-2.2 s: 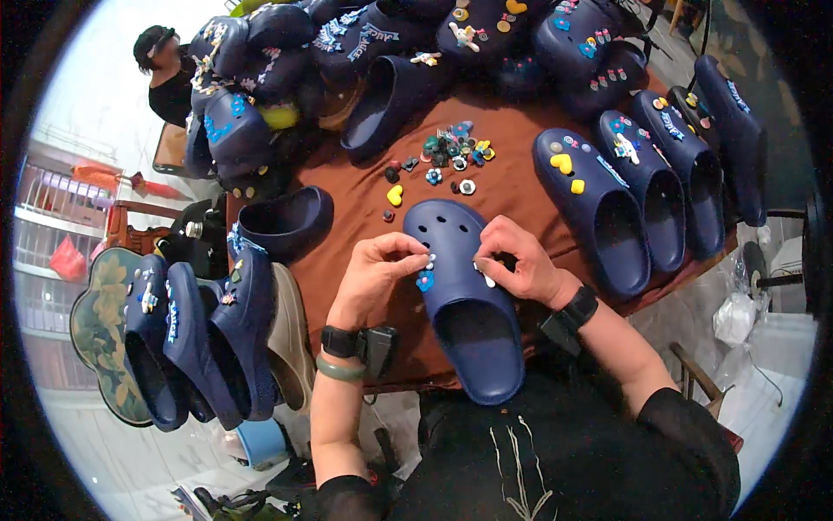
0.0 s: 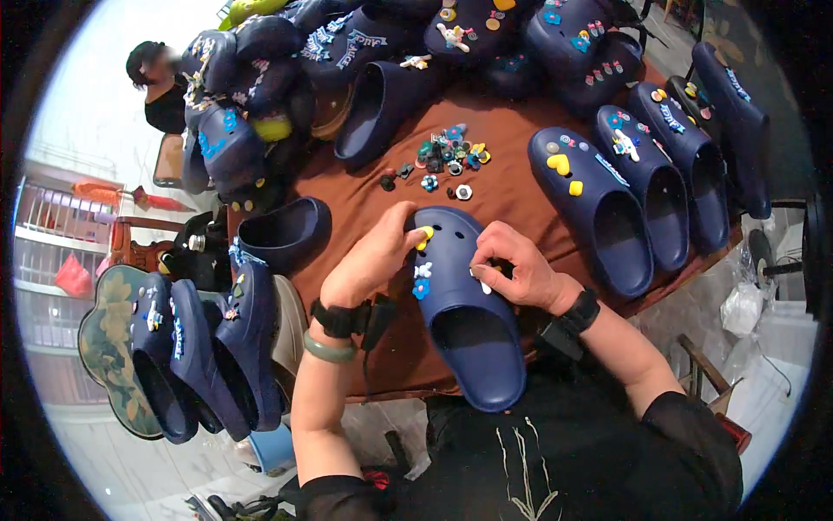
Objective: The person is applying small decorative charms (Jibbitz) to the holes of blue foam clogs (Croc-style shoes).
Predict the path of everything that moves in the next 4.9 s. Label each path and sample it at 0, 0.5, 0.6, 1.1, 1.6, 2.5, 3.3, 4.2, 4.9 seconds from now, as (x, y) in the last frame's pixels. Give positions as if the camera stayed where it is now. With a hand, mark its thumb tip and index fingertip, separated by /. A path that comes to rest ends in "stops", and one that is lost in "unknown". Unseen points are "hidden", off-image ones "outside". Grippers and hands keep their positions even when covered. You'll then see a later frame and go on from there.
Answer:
navy clog with blue flower and white charms: (465, 303) (471, 304) (474, 303) (476, 296) (475, 282) (476, 268) (476, 288) stops
pink and green charm: hidden (400, 263) (400, 263) hidden hidden hidden (474, 200) hidden hidden
left hand: (424, 238)/(413, 215) (406, 223)/(415, 210) (382, 218)/(395, 215) (405, 252)/(400, 248) (387, 242)/(398, 235) (433, 226)/(408, 194) (432, 248)/(414, 207) (428, 243)/(416, 208) (427, 238)/(418, 203)
right hand: (475, 273)/(482, 268) (480, 272)/(485, 267) (483, 271)/(488, 267) (484, 265)/(490, 259) (493, 263)/(496, 256) (474, 187)/(472, 181) (477, 199)/(473, 200) (456, 231)/(456, 221) (448, 231)/(447, 216)

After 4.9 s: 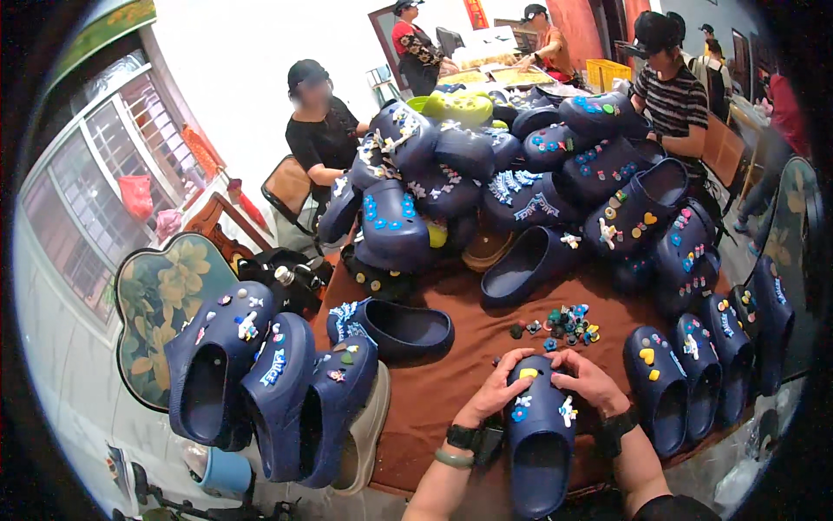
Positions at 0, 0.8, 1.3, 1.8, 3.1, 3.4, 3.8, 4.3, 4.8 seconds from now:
left hand: (531, 382)/(531, 352) (530, 380)/(529, 353) (536, 375)/(536, 347) (521, 383)/(522, 355) (507, 362)/(505, 359) (524, 373)/(522, 353) (474, 353)/(480, 337) (496, 338)/(494, 329) (501, 362)/(498, 352)
right hand: (552, 381)/(553, 370) (565, 389)/(562, 375) (566, 383)/(560, 375) (554, 389)/(545, 382) (569, 366)/(570, 358) (566, 360)/(566, 351) (584, 341)/(581, 335) (573, 337)/(570, 338) (558, 361)/(559, 351)

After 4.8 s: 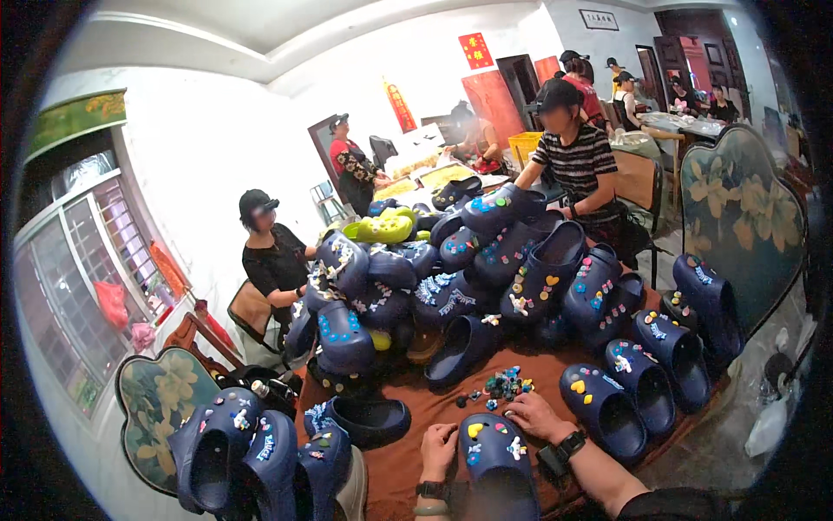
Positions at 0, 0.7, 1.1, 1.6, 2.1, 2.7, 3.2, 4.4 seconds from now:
round white charm: hidden hidden (507, 401) (493, 424) (492, 421) (493, 424) hidden hidden
left hand: (458, 432)/(454, 425) (449, 435)/(451, 435) (473, 423)/(468, 416) (490, 428)/(481, 414) (484, 428)/(487, 415) (484, 428)/(487, 424) (483, 429)/(491, 428) (494, 438)/(487, 429)
right hand: (509, 418)/(507, 411) (511, 419)/(511, 415) (509, 403)/(508, 403) (498, 424)/(498, 422) (494, 422)/(497, 419) (495, 424)/(497, 419) (495, 428)/(498, 418) (499, 431)/(497, 429)

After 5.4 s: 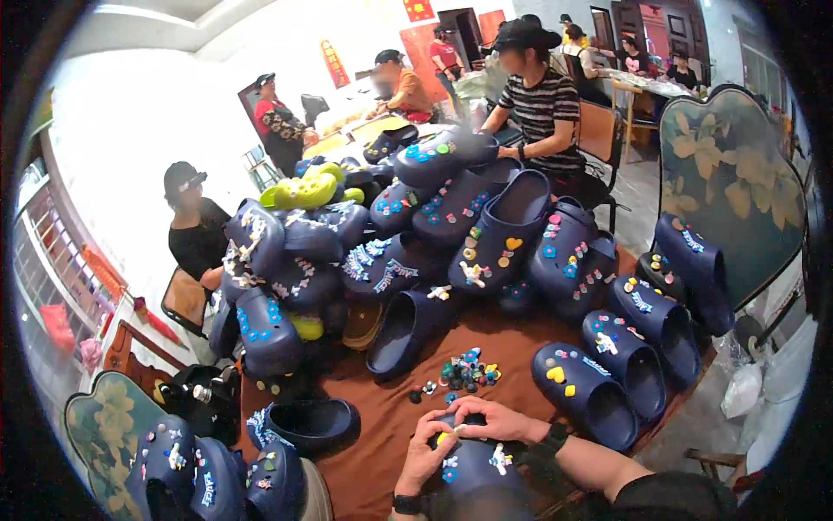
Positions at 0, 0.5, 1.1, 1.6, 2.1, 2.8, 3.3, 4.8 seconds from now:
navy clog with blue flower and white charms: (479, 469) (479, 470) (482, 481) (479, 480) (478, 487) (476, 488) (476, 487) (656, 289)
yellow heart charm: (442, 439) (442, 439) (442, 439) (442, 439) (442, 439) (442, 439) (442, 439) (625, 265)
left hand: (459, 439)/(452, 431) (459, 434)/(443, 423) (458, 430)/(452, 415) (432, 411)/(443, 406) (457, 428)/(443, 408) (406, 444)/(408, 440) (404, 422)/(398, 420) (399, 426)/(399, 423)
right hand: (460, 436)/(458, 428) (460, 434)/(454, 428) (457, 431)/(453, 423) (463, 396)/(454, 403) (458, 406)/(451, 412) (458, 409)/(455, 413) (455, 421)/(448, 418) (683, 273)/(679, 261)

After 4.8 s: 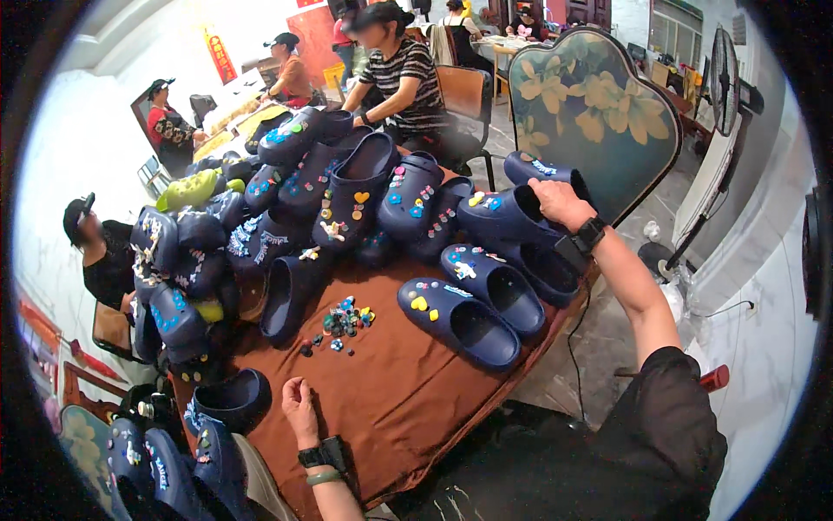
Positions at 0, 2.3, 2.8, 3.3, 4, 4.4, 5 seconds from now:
left hand: (304, 383)/(303, 381) (319, 365)/(316, 364) (313, 372)/(311, 371) (320, 374)/(317, 370) (309, 382)/(306, 379) (334, 350)/(326, 352) (331, 356)/(330, 355)

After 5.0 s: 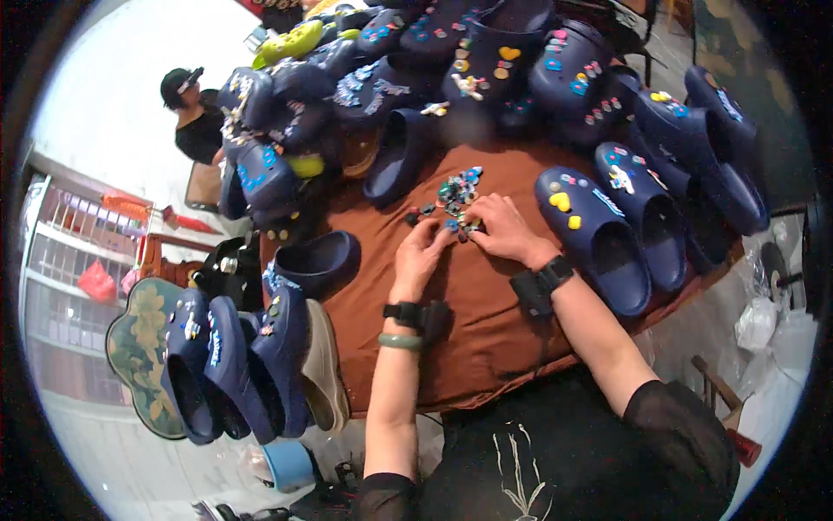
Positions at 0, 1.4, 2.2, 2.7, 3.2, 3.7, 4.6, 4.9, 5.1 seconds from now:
navy clog with Alice lettering: (234, 365) (234, 365) (260, 326) (342, 277) (451, 284) (447, 299) (450, 301) (455, 313) (458, 313)
left hand: (441, 230)/(441, 228) (251, 403)/(245, 393) (294, 370)/(279, 355) (390, 348)/(370, 327) (416, 273)/(414, 285) (425, 281)/(410, 276) (439, 323)/(425, 305) (441, 333)/(425, 309) (443, 333)/(429, 308)
right hand: (471, 235)/(469, 224) (487, 231)/(485, 216) (491, 228)/(487, 214) (482, 231)/(481, 218) (485, 201)/(483, 196) (454, 286)/(451, 240) (454, 280)/(466, 278) stops

